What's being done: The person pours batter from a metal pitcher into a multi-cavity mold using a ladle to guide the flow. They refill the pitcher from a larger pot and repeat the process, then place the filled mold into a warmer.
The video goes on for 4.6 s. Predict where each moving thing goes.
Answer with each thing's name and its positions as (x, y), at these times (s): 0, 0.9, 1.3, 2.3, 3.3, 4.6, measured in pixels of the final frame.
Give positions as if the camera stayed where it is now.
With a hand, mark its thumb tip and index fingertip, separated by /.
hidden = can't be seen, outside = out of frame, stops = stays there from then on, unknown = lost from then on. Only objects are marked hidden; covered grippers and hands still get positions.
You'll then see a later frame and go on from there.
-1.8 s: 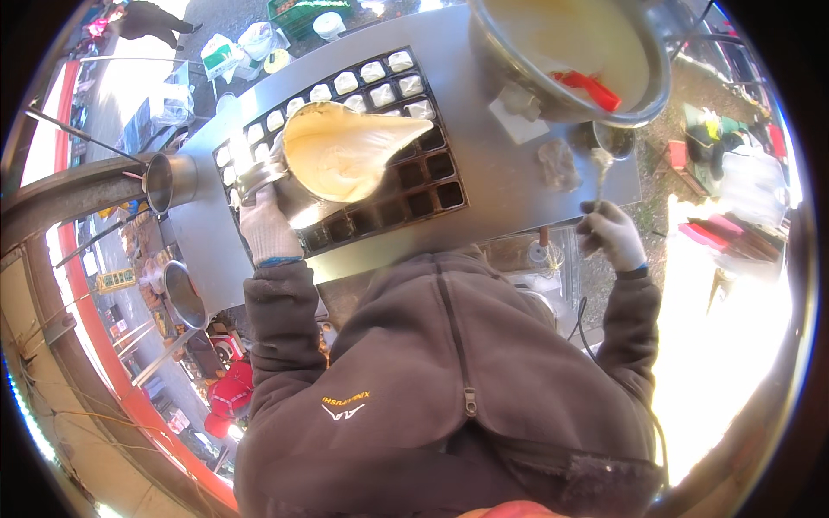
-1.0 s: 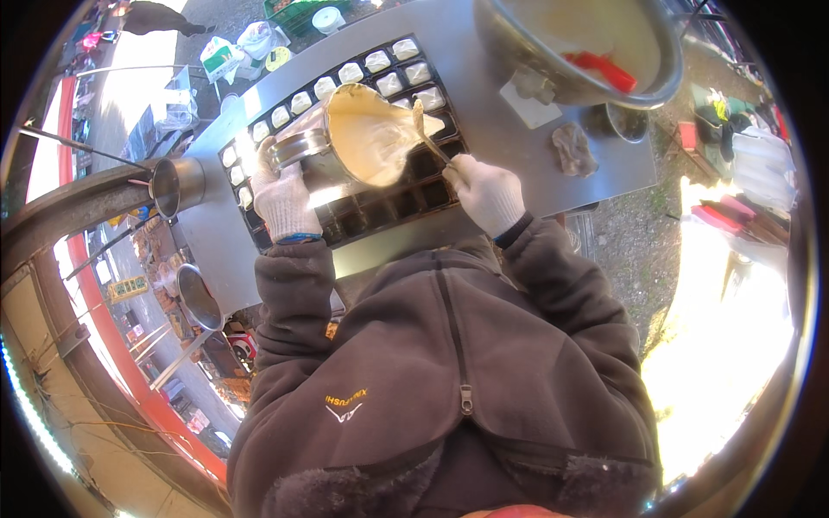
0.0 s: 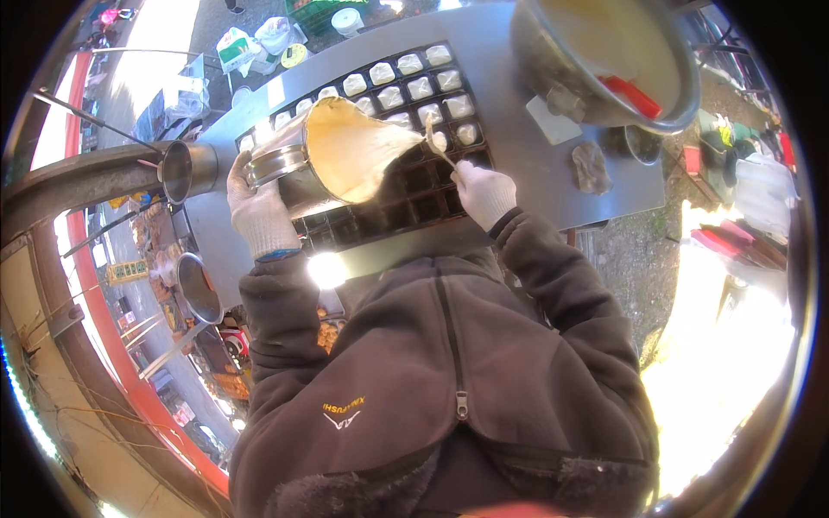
metal batter pitcher: (326, 155) (260, 194) (232, 214) (193, 247) (184, 285) (229, 275)
small metal spoon: (437, 145) (351, 168) (316, 181) (259, 216) (257, 243) (327, 224)
left hand: (273, 168)/(252, 153) (213, 220)/(193, 204) (194, 238)/(173, 228) (164, 274)/(145, 268) (153, 296)/(141, 306) (174, 272)/(180, 273)
right hand: (453, 176)/(460, 179) (375, 195)/(384, 196) (340, 207)/(348, 205) (284, 229)/(289, 227) (278, 259)/(280, 257) (347, 249)/(356, 247)

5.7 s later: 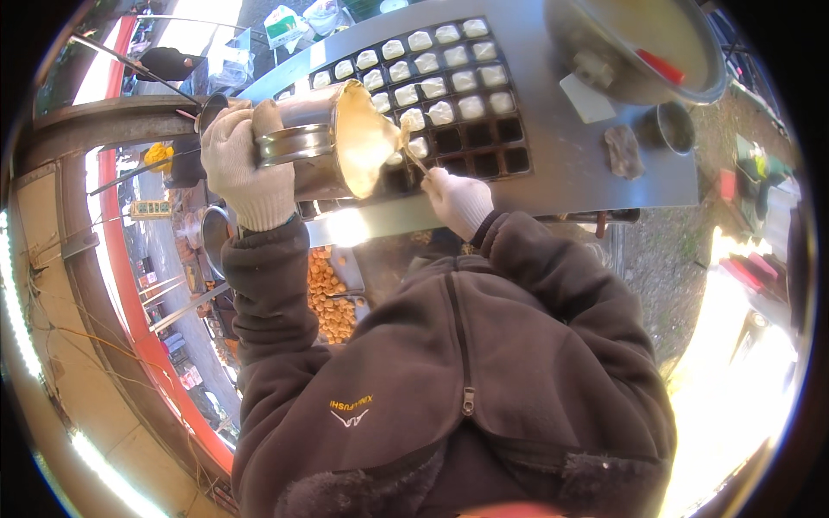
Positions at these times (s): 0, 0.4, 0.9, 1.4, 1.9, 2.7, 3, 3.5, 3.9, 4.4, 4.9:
metal batter pitcher: (326, 142) (378, 128) (417, 122) (440, 97) (507, 91) (555, 136) (553, 150) (503, 167) (472, 182) (444, 192) (332, 167)
small metal spoon: (412, 152) (444, 148) (468, 151) (481, 138) (511, 137) (522, 168) (504, 169) (490, 177) (461, 183) (450, 186) (457, 182)
left hand: (274, 111)/(265, 113) (330, 82)/(318, 98) (378, 64)/(359, 83) (396, 36)/(378, 46) (483, 23)/(463, 26) (556, 73)/(539, 69) (561, 93)/(542, 93) (502, 106)/(482, 106) (471, 126)/(449, 132) (446, 142)/(425, 142) (251, 141)/(267, 135)
right hand: (426, 186)/(436, 188) (456, 180)/(465, 183) (474, 182)/(480, 182) (495, 173)/(502, 178) (521, 170)/(525, 178) (528, 205)/(528, 210) (508, 206)/(511, 210) (490, 212)/(492, 216) (460, 224)/(465, 226) (448, 221)/(454, 222) (452, 220)/(457, 220)

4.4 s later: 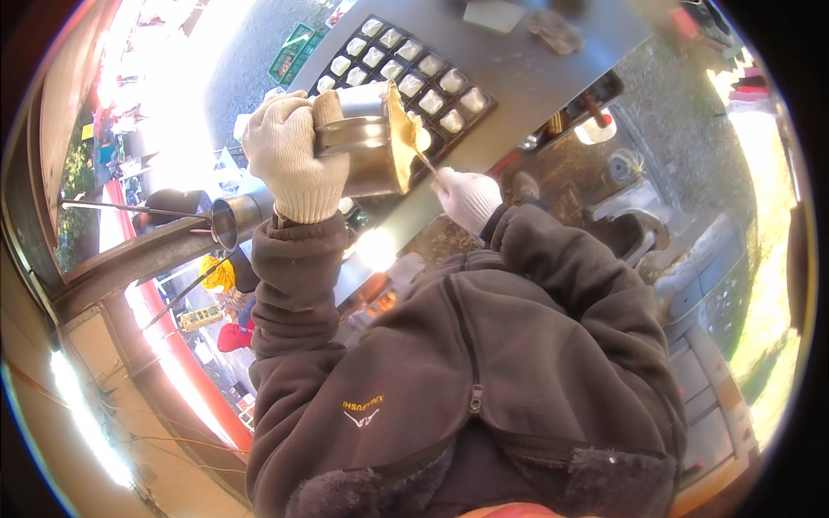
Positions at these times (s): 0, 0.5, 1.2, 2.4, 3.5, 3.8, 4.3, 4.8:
metal batter pitcher: (363, 140) (301, 193) (280, 146) (318, 179) outside outside outside outside
small metal spoon: (424, 158) (426, 147) outside hidden outside stops
left hand: (330, 101)/(319, 113) (226, 204)/(239, 196) (284, 165)/(256, 160) (312, 244)/(305, 227) outside outside outside outside
right hand: (435, 186)/(443, 186) (432, 181)/(441, 179) (577, 11)/(576, 27) outside unknown

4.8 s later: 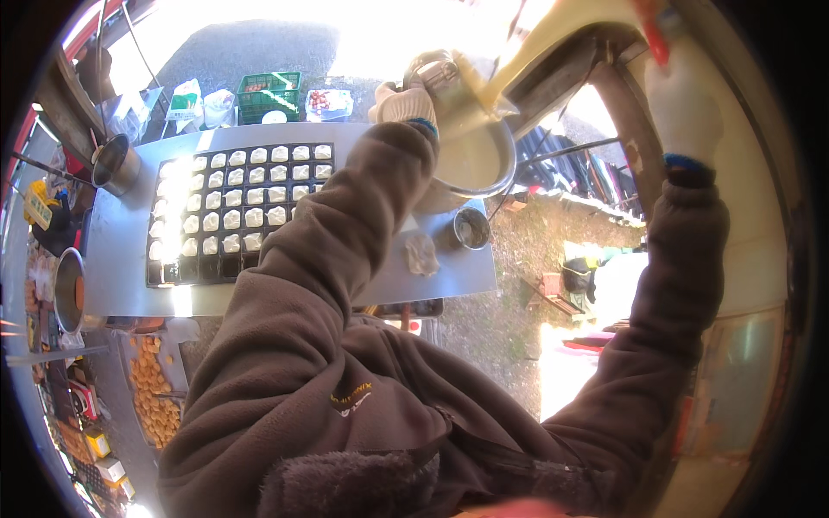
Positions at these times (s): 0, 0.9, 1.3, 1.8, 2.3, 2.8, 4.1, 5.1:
metal batter pitcher: (456, 97) (452, 98) (328, 68) (191, 184) (176, 256) (172, 260) (137, 268) (89, 285)
small metal spoon: (469, 231) (469, 231) (469, 231) (468, 224) (410, 250) (235, 272) (215, 274) (144, 276)
red plastic ladle: (628, 13) (560, 62) (495, 105) (445, 169) stops
left hand: (416, 86)/(394, 91) (398, 76)/(388, 91) (293, 67)/(282, 74) (176, 213)/(168, 194) (132, 255)/(129, 247) (131, 249)/(122, 238) (96, 260)/(88, 247) (56, 287)/(51, 283)
right hand: (654, 61)/(669, 67) (595, 73)/(567, 68) (530, 103)/(497, 116) (461, 233)/(468, 240) (399, 272)/(397, 271) (248, 299)/(254, 297) (225, 297)/(230, 296) (163, 298)/(166, 296)

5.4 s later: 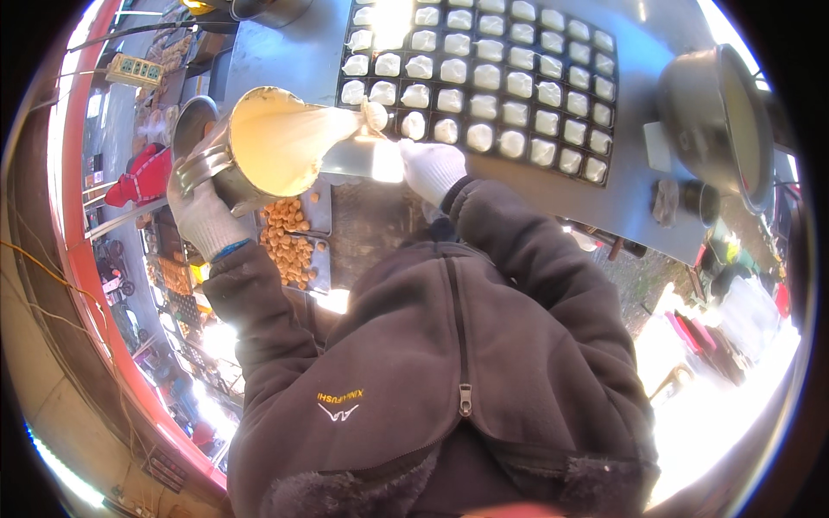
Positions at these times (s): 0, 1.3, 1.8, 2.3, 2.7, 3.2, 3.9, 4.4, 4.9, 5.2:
metal batter pitcher: (263, 149) (230, 179) (233, 184) (252, 153) (261, 113) (271, 105) stops
small metal spoon: (376, 129) (260, 153) (222, 84) (348, 140) (678, 205) (719, 221) hidden hidden hidden hidden
steel oven door with black handle: hidden hidden hidden hidden hidden hidden (448, 517) (444, 512) (458, 489) (465, 501)
left hand: (197, 164)/(187, 159) (228, 212)/(219, 201) (204, 228)/(215, 207) (235, 189)/(240, 176) (257, 146)/(267, 143) (333, 195)/(340, 203) (434, 257)/(439, 251) (454, 361)/(463, 364) (425, 329)/(423, 316) (359, 247)/(354, 234)
right hand: (407, 159)/(407, 157) (315, 161)/(310, 155) (260, 142)/(268, 144) (383, 183)/(387, 192) (671, 226)/(658, 224) (711, 281)/(701, 276) (445, 507)/(436, 512) (402, 500)/(398, 500) (408, 457)/(408, 458) (429, 423)/(431, 421)

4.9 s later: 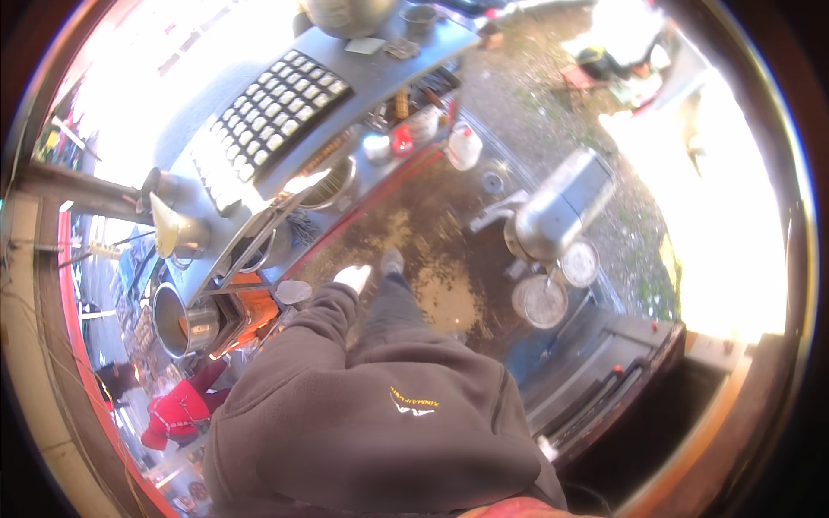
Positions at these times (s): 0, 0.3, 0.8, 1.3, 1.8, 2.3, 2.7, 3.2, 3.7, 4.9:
dark multi-cavity mold tray: (266, 127) (266, 127) (266, 127) (268, 129) (307, 179) (295, 127) (365, 79) (447, 40) (491, 9) hidden
steel oven door with black handle: (611, 388) (614, 372) hidden hidden hidden outside stops
left hand: (367, 271)/(365, 270) (253, 241)/(253, 245) (194, 199)/(198, 199) (198, 201)/(208, 203) (232, 238)/(239, 233) (225, 191)/(237, 186) (283, 125)/(294, 123) (399, 79)/(403, 85) (395, 14)/(405, 19) outside
right hand: (543, 436)/(549, 439) (513, 375)/(517, 375) (332, 83)/(343, 83) (320, 80)/(334, 76) (382, 94)/(379, 104) (379, 52)/(379, 63) (470, 46)/(468, 56) (516, 22)/(521, 39) (423, 56)/(426, 71) outside

